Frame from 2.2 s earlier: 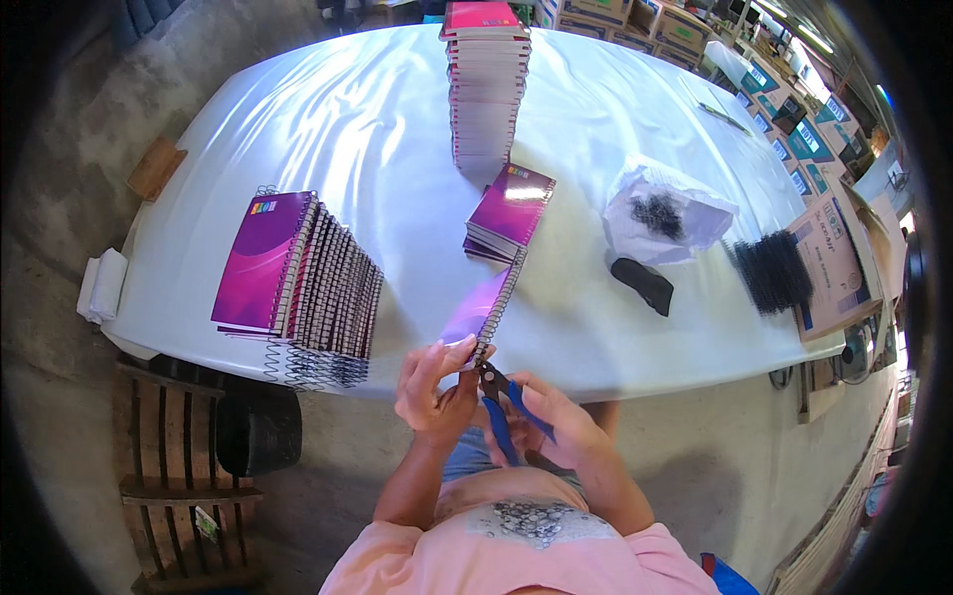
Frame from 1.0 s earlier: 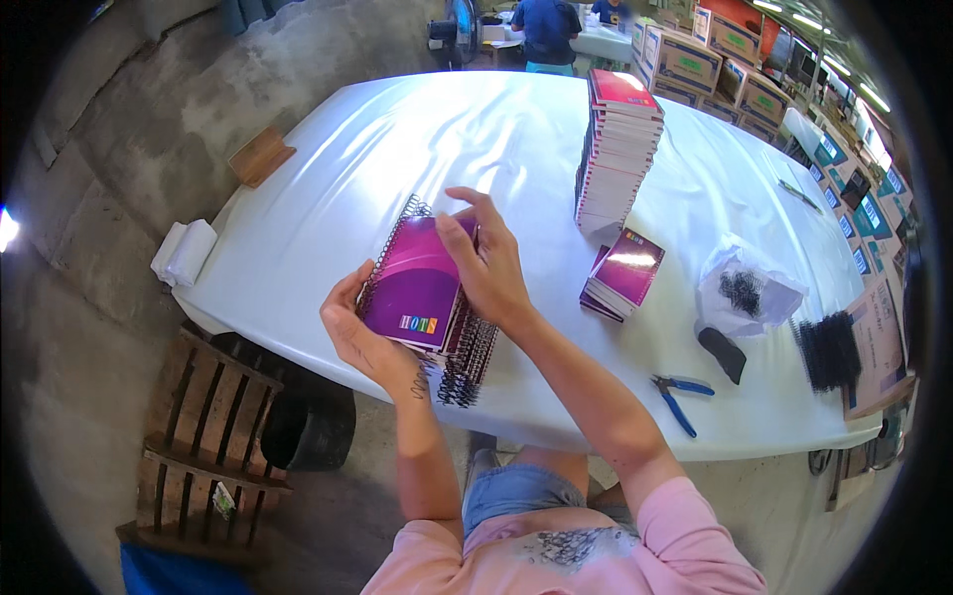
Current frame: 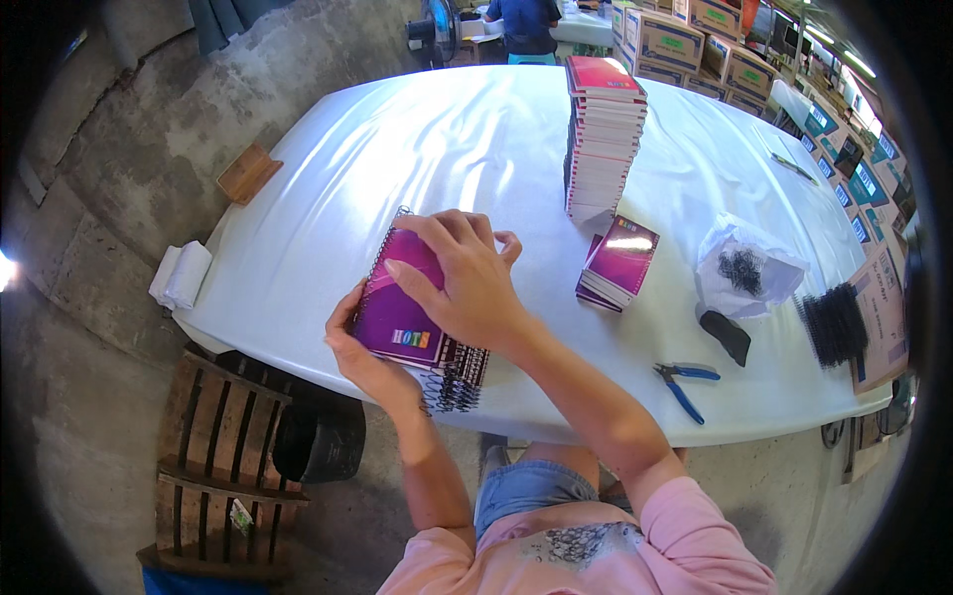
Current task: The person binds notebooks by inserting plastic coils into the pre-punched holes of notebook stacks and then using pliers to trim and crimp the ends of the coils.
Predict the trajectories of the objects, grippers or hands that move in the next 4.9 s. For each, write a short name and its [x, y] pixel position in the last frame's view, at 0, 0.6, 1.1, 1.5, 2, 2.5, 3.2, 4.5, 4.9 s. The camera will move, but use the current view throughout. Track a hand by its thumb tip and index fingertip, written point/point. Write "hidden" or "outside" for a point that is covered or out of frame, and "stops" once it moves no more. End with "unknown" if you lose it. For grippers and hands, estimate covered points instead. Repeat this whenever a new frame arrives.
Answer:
purple notebook: [622, 254] [622, 254] [636, 258] [577, 360] [601, 372] [590, 380] [582, 374] [587, 390] [590, 392]
black rubber pad: [725, 335] [725, 335] [725, 335] [725, 335] [725, 335] [725, 335] [725, 335] [651, 415] [647, 418]
black plastic coil: hidden hidden hidden hidden hidden [835, 305] [651, 385] [619, 405] [615, 404]
left hand: [312, 340]/[351, 301] [348, 352]/[357, 301] [536, 570]/[514, 556] [657, 386]/[643, 355] [643, 379]/[625, 371] [633, 389]/[618, 378] [629, 383]/[609, 374] [620, 410]/[598, 388] [615, 412]/[598, 389]
right hand: [401, 260]/[414, 212] [448, 219]/[450, 192] [635, 273]/[649, 270] [637, 387]/[635, 352] [784, 289]/[794, 274] [838, 288]/[844, 276] [652, 390]/[650, 370] [663, 401]/[652, 391] [657, 394]/[642, 387]

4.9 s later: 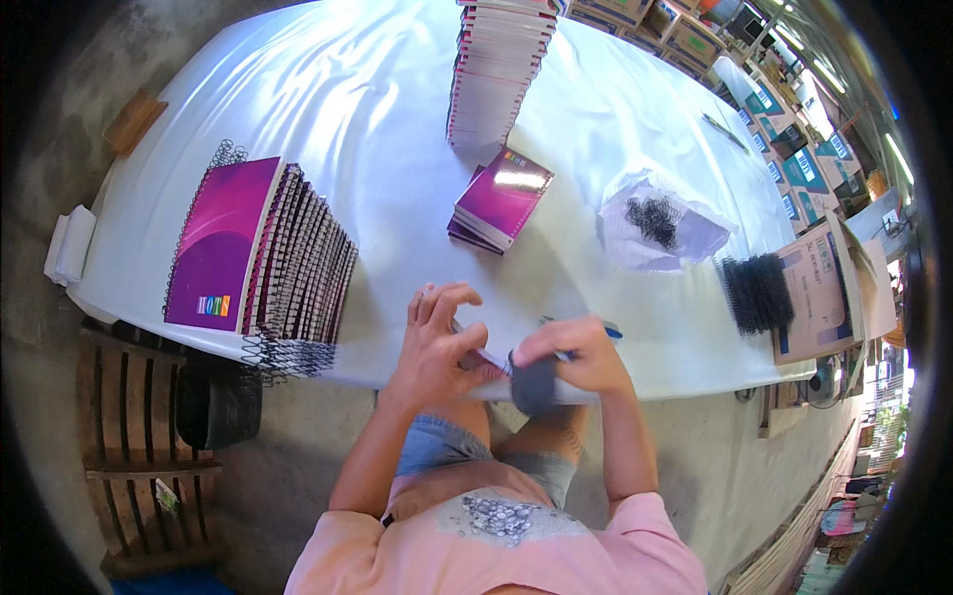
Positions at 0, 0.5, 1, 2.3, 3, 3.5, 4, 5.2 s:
purple notebook: [468, 347] [464, 335] [473, 343] [460, 313] [457, 300] [491, 389] [281, 131] [224, 240]
blue-handled pliers: [605, 329] [605, 329] [605, 329] [499, 368] [480, 395] [551, 367] [610, 341] [610, 341]
black rubber pad: [533, 381] [512, 328] [506, 302] [623, 290] stops
black plastic coil: [496, 363] [509, 366] [512, 356] [480, 310] [480, 298] [504, 377] [265, 145] [263, 260]
left hand: [495, 372]/[472, 346] [490, 366]/[459, 332] [492, 363]/[435, 292] [464, 333]/[416, 315] [454, 342]/[443, 337] [394, 443]/[286, 437] [138, 333]/[150, 263] [155, 326]/[160, 276]
right hand: [547, 352]/[526, 344] [529, 342]/[510, 328] [511, 325]/[491, 311] [499, 393]/[500, 353] [496, 399]/[481, 364] [558, 360]/[554, 264] [203, 105]/[177, 71] [295, 130]/[307, 111]

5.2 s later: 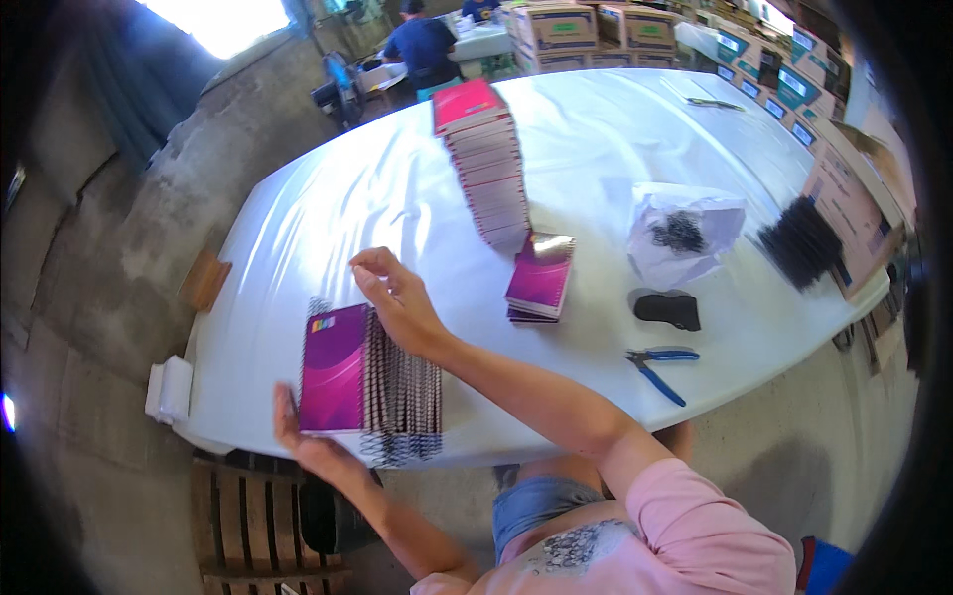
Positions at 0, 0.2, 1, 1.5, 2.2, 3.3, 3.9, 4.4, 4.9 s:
purple notebook: [541, 271] [541, 271] [573, 302] [587, 385] [554, 397] [545, 391] [544, 395] [548, 414] [546, 414]
black rubber pad: [667, 309] [667, 309] [667, 309] [667, 309] [667, 309] [667, 309] [667, 309] [653, 398] [589, 399]
black plastic coil: hidden hidden hidden hidden [769, 243] [607, 394] [620, 398] [615, 422] [617, 419]
left hand: [290, 437]/[285, 403] [331, 576]/[286, 537] [558, 343]/[519, 302] [604, 398]/[573, 384] [591, 393]/[563, 394] [598, 408]/[564, 386] [586, 404]/[559, 397] [582, 429]/[548, 412] [583, 428]/[553, 408]
right hand: [361, 279]/[365, 262] [518, 250]/[547, 211] [584, 330]/[589, 300] [758, 258]/[765, 240] [754, 237]/[758, 220] [613, 391]/[584, 371] [629, 381]/[616, 371] [631, 375]/[616, 372] [607, 401]/[591, 395]

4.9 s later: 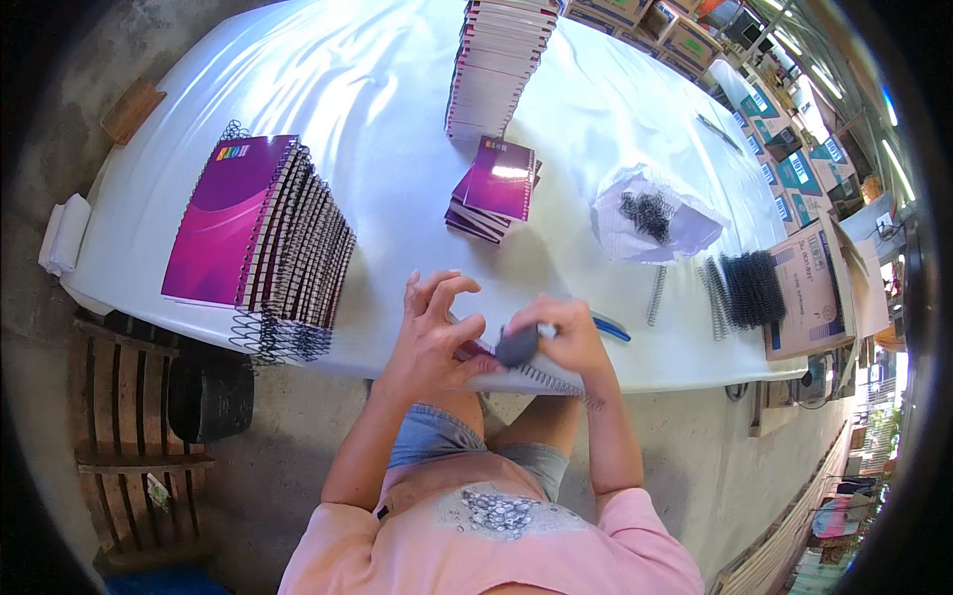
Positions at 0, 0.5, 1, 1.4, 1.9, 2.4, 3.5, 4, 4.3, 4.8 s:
purple notebook: [469, 345] [471, 339] [472, 335] [478, 338] [464, 307] [471, 296] [261, 234] [243, 217] [219, 216] [217, 217]
blue-handled pliers: [608, 327] [608, 327] [608, 327] [608, 327] [580, 330] [503, 354] [580, 327] stops
black rubber pad: [520, 344] [504, 311] [504, 330] [497, 270] [574, 256] stops
black plastic coil: [536, 375] [515, 358] [510, 352] [491, 336] [486, 299] [483, 291] [208, 190] [209, 195] [189, 198] [186, 198]
left hand: [494, 371]/[468, 338] [488, 355]/[458, 317] [491, 352]/[436, 285] [489, 341]/[436, 288] [467, 320]/[419, 276] [458, 321]/[396, 281] [185, 332]/[141, 335] [159, 248]/[195, 216] [126, 278]/[176, 217] [99, 327]/[133, 253]
right hand: [529, 351]/[517, 339] [518, 333]/[501, 319] [500, 309]/[490, 288] [525, 276]/[515, 256] [570, 350]/[588, 316] [487, 379]/[492, 335] [317, 182]/[345, 99] [281, 125]/[267, 135] [255, 171]/[283, 102] [340, 162]/[420, 110]

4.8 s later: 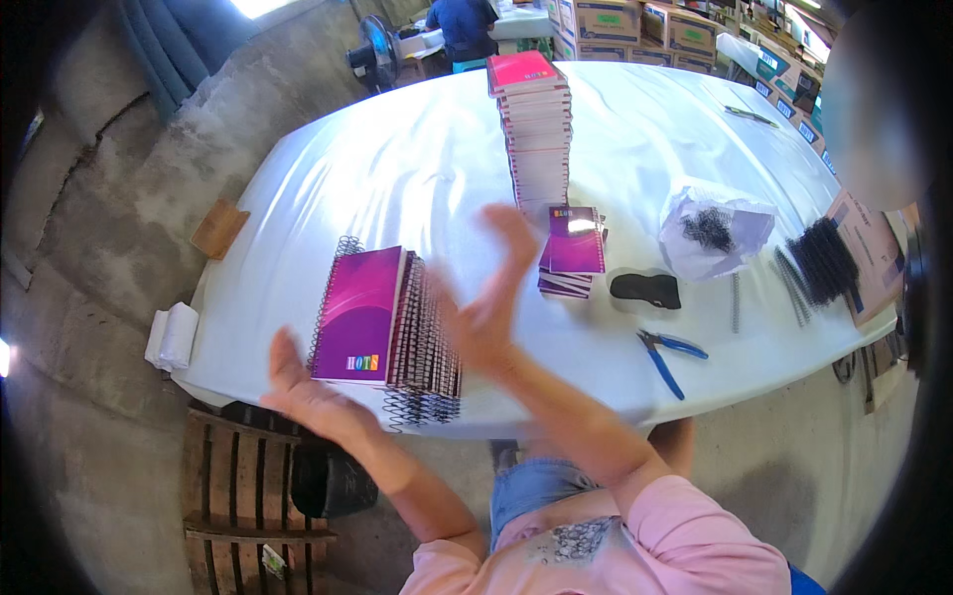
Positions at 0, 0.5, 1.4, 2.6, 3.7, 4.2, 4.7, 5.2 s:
purple notebook: [575, 239] [583, 269] [576, 371] [583, 360] [583, 378] [588, 372] [585, 377] [586, 353]
blue-handled pliers: [664, 354] [664, 354] [664, 354] [664, 354] [664, 354] [664, 354] [664, 354] [682, 338]
black rubber pad: [646, 290] [646, 290] [646, 290] [646, 290] [612, 353] [630, 349] [566, 367] [653, 284]
black plastic coil: [736, 303] [736, 303] [729, 358] [629, 363] [640, 389] [618, 374] [602, 377] [592, 341]
left hand: [257, 401]/[280, 346] [645, 412]/[630, 375] [623, 372]/[601, 363] [620, 374]/[596, 356] [608, 386]/[572, 366] [596, 370]/[543, 340] [602, 386]/[539, 343] [570, 361]/[543, 357]
right hand: [451, 260]/[499, 208] [607, 296]/[616, 274] [723, 342]/[722, 321] [649, 367]/[640, 357] [627, 355]/[611, 344] [612, 354]/[595, 342] [591, 350]/[573, 339] [687, 342]/[702, 307]

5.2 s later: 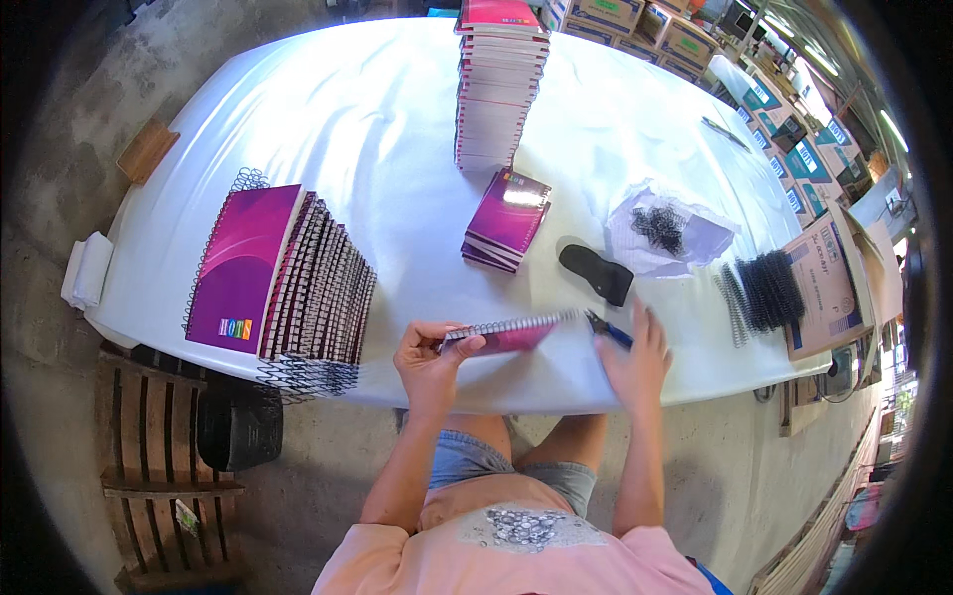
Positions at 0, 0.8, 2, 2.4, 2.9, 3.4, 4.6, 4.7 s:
purple notebook: [502, 335] [498, 314] [198, 129] [278, 221] [249, 266] [243, 255] stops
purple notebook: [509, 211] [509, 211] [509, 211] [509, 211] [509, 211] [517, 209] [481, 333] [482, 333]
blue-handled pliers: [609, 332] [515, 407] [566, 391] stops
black plastic coil: [511, 324] [522, 311] [129, 141] [205, 216] [289, 284] [284, 268] stops
left hand: [482, 340]/[452, 332] [490, 361]/[477, 356] [227, 321]/[198, 279] [236, 339]/[205, 296] [186, 341]/[195, 272] [189, 543]/[134, 479] [527, 338]/[502, 326] [528, 339]/[507, 326]
right hand: [614, 337]/[635, 304] [521, 412]/[503, 380] [215, 94]/[160, 93] [205, 357]/[191, 356] [332, 119]/[294, 170] [514, 206]/[558, 187] [724, 287]/[725, 277] [747, 285]/[746, 269]

